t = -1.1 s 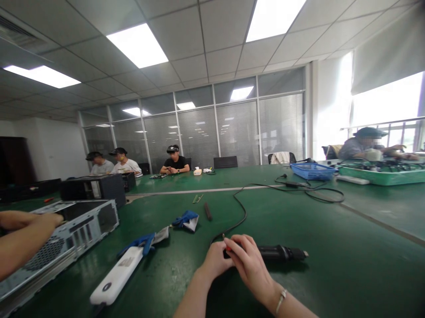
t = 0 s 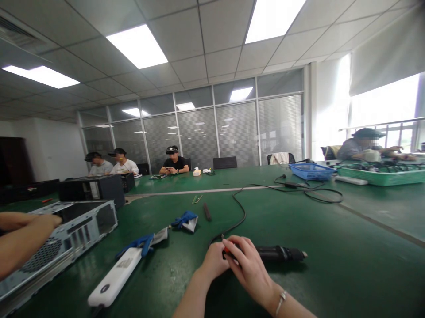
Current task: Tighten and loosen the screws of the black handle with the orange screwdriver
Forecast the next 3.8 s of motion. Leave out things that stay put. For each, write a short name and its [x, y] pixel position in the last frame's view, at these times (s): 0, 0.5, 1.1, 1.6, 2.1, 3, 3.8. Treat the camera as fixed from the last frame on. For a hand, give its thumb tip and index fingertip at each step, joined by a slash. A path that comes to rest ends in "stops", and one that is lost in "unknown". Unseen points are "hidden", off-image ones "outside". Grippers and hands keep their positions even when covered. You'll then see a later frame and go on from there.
orange and black screwdriver: [226, 254] [227, 253] [228, 253] [228, 253] [227, 261] outside outside
black plastic handle cover: [263, 250] [263, 250] [263, 250] [259, 250] [259, 249] [254, 250] [254, 249]
left hand: [233, 257]/[235, 256] [233, 258]/[236, 255] [234, 259]/[236, 254] [235, 259]/[236, 254] [236, 257]/[239, 248] [238, 265]/[236, 242] [238, 263]/[234, 239]
right hand: [234, 255]/[223, 240] [235, 254]/[224, 240] [236, 256]/[223, 239] [237, 257]/[224, 243] [235, 267]/[226, 259] outside/[208, 312] [282, 264]/[273, 245]

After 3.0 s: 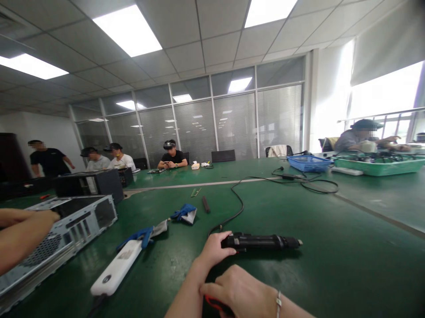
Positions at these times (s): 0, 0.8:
orange and black screwdriver: [219, 307] [231, 310]
right hand: [223, 314]/[206, 298] [277, 252]/[269, 235]

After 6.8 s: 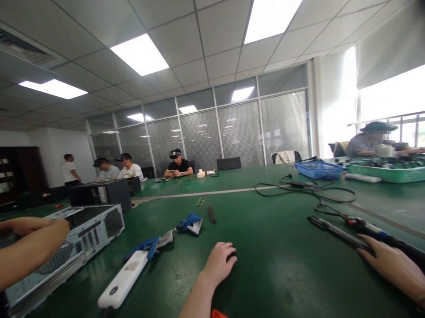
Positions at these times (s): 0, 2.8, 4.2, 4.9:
black corded electric screwdriver handle: [385, 238] [337, 236] [260, 250] [260, 251]
black plastic handle cover: [341, 233] [262, 268] [264, 274] [263, 274]
left hand: [237, 258]/[239, 250] [248, 287]/[242, 261] [235, 251]/[233, 246] [231, 263]/[232, 244]
right hand: [357, 247]/[358, 235] [349, 243]/[349, 238] [275, 259]/[264, 246] [280, 286]/[272, 270]

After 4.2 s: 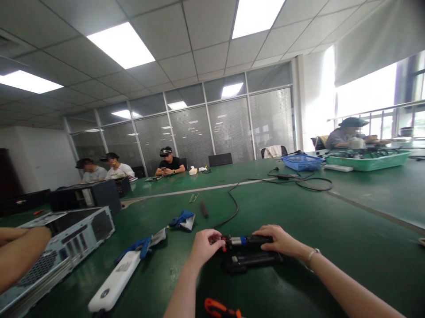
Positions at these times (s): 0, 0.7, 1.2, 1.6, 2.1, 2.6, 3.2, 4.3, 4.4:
black plastic handle cover: [252, 261] [251, 261] [247, 270] [240, 242] [238, 238] [238, 239] [238, 239] [242, 244] [241, 245]
left hand: [225, 244]/[224, 238] [222, 255]/[223, 237] [222, 257]/[222, 236] [221, 261]/[222, 235] [223, 262]/[222, 230] [222, 256]/[223, 234] [223, 252]/[221, 232] [226, 258]/[226, 242] [226, 258]/[227, 242]
right hand: [262, 247]/[252, 236] [266, 271]/[259, 257] [265, 277]/[257, 265] [256, 246]/[249, 238] [250, 241]/[244, 235] [250, 243]/[243, 235] [250, 242]/[244, 235] [256, 253]/[248, 240] [258, 255]/[251, 241]

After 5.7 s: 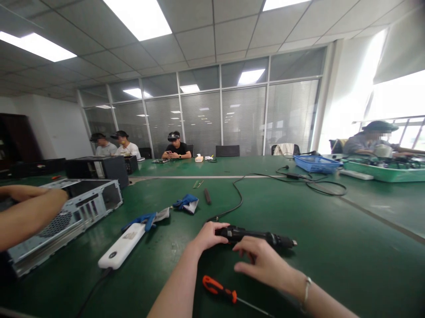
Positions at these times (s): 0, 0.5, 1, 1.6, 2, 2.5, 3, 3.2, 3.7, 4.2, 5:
orange and black screwdriver: [228, 293] [243, 216] [243, 229] [235, 229] stops
black plastic handle cover: [246, 233] [235, 235] [234, 234] [231, 234] stops
right hand: [237, 268]/[235, 254] [237, 222]/[243, 201] [242, 236]/[241, 218] [240, 234]/[231, 217] [239, 237]/[230, 221] [237, 238]/[231, 220] [236, 239]/[229, 223] [232, 241]/[229, 224] [237, 239]/[230, 222] stops

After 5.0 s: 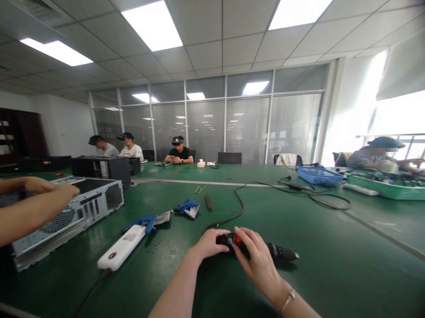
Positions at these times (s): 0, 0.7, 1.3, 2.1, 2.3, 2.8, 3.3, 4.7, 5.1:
orange and black screwdriver: [237, 238] [237, 237] [250, 230] [239, 211] [242, 213] [238, 213] stops
black plastic handle cover: [230, 239] [231, 240] [244, 243] hidden hidden hidden hidden hidden hidden
left hand: [230, 253]/[233, 234] [230, 253]/[233, 234] [230, 254]/[233, 233] [233, 232]/[239, 231] [233, 233]/[237, 230] [234, 237]/[236, 230] [232, 240]/[235, 230] [236, 240]/[239, 232] [232, 245]/[235, 230]
right hand: [239, 246]/[234, 228] [242, 247]/[235, 228] [250, 237]/[254, 218] [239, 216]/[238, 196] [243, 216]/[243, 196] [241, 223]/[240, 201] [240, 225]/[235, 205] stops

